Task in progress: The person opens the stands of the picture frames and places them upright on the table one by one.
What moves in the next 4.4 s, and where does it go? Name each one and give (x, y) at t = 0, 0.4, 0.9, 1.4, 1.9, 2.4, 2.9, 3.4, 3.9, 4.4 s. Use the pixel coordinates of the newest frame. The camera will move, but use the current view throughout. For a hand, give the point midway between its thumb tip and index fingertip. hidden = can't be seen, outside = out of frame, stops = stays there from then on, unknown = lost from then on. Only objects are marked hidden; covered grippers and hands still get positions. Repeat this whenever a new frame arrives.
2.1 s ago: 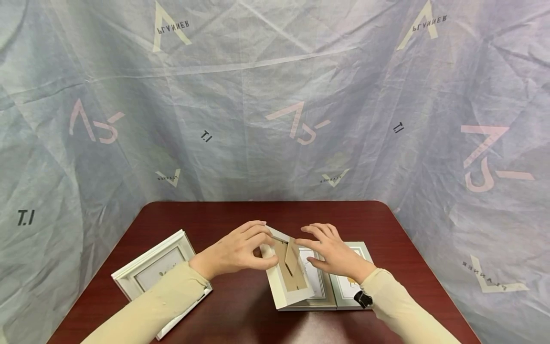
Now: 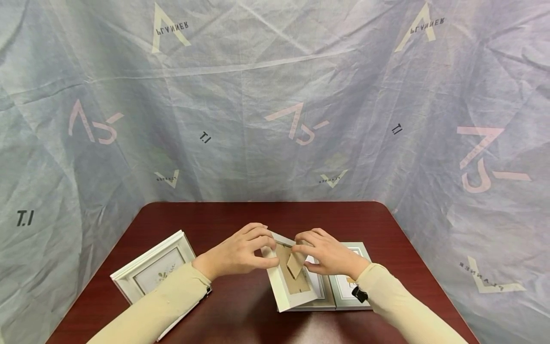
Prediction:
small cream picture frame: (290, 269) (289, 268) (286, 268) (287, 267) (287, 266) (283, 265) (277, 263) (268, 250) (262, 246) (264, 244)
left hand: (273, 258) (272, 258) (269, 257) (271, 255) (271, 253) (269, 244) (266, 237) (264, 229) (258, 228) (259, 227)
right hand: (299, 258) (302, 256) (305, 254) (305, 254) (305, 253) (311, 247) (318, 245) (321, 243) (322, 246) (312, 245)

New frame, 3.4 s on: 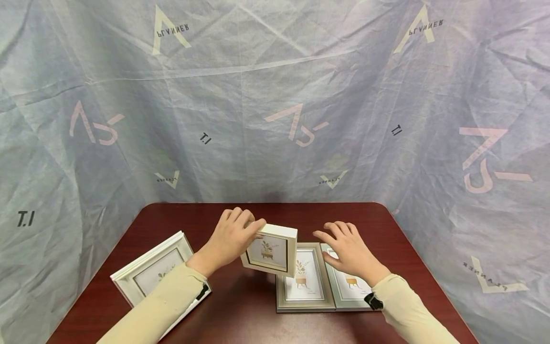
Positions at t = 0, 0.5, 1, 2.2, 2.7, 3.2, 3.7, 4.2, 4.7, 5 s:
small cream picture frame: (268, 250) (262, 246) (263, 245) (264, 243) (257, 239) (247, 236) (240, 235) (237, 236) stops
left hand: (264, 229) (258, 228) (259, 228) (260, 223) (254, 215) (246, 210) (240, 209) (236, 211) stops
right hand: (320, 243) (321, 246) (312, 245) (291, 240) (284, 233) (274, 230) (266, 228) (262, 231) stops

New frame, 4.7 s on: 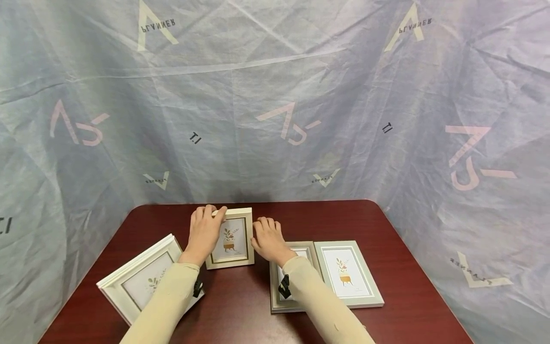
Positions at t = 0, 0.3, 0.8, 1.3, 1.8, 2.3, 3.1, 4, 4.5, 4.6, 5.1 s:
left hand: (224, 215) (225, 214) (226, 214) (228, 215) (228, 214) (228, 213) (240, 215) (273, 234) (282, 241) stops
right hand: (253, 232) (253, 232) (253, 232) (253, 233) (257, 235) (262, 237) (272, 238) (298, 242) (301, 244) (301, 243) (305, 242)

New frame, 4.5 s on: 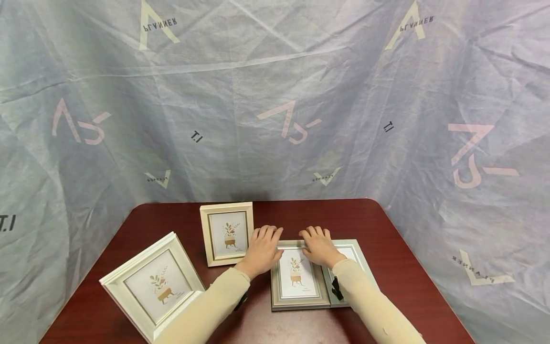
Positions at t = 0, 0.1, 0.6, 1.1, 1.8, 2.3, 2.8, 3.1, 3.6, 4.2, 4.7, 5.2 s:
right hand: (301, 242) (301, 242) (306, 241) (311, 240) (312, 241) (314, 241) (323, 238) (329, 237) (337, 240) (346, 246) (348, 247) (351, 246)

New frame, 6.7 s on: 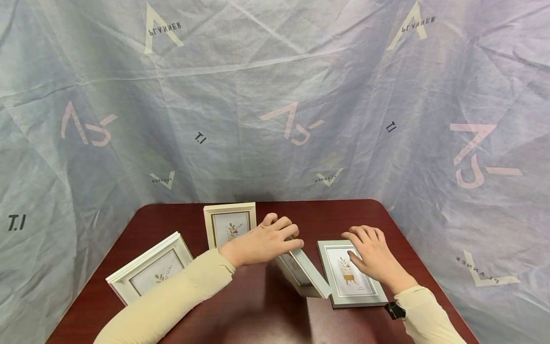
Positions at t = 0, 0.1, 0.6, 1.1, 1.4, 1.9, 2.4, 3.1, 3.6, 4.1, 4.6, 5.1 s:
left hand: (292, 240) (292, 241) (293, 248) (295, 255) (295, 258) (292, 261) stops
right hand: (348, 244) (347, 244) (344, 245) (340, 246) (336, 247) (323, 255) (314, 260) (316, 261) (320, 261) stops

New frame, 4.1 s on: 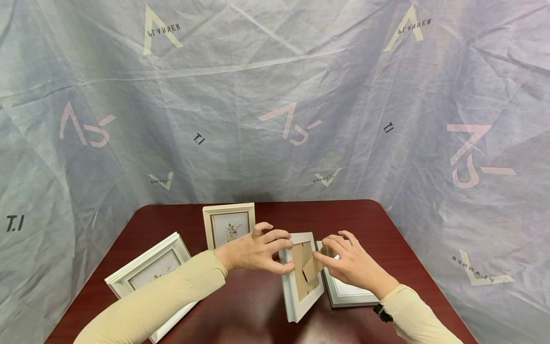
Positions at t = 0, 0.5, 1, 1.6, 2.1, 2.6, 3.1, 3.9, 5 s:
silver-gray picture frame: (302, 273) (302, 274) (302, 277) (298, 275) (297, 273) (299, 263) (296, 258) (291, 255) (293, 263)
left hand: (289, 258) (289, 258) (290, 260) (287, 256) (287, 250) (286, 242) (284, 234) (285, 238) (286, 233)
right hand: (323, 260) (323, 259) (321, 262) (330, 256) (339, 249) (344, 247) (347, 247) (340, 250) (321, 255)

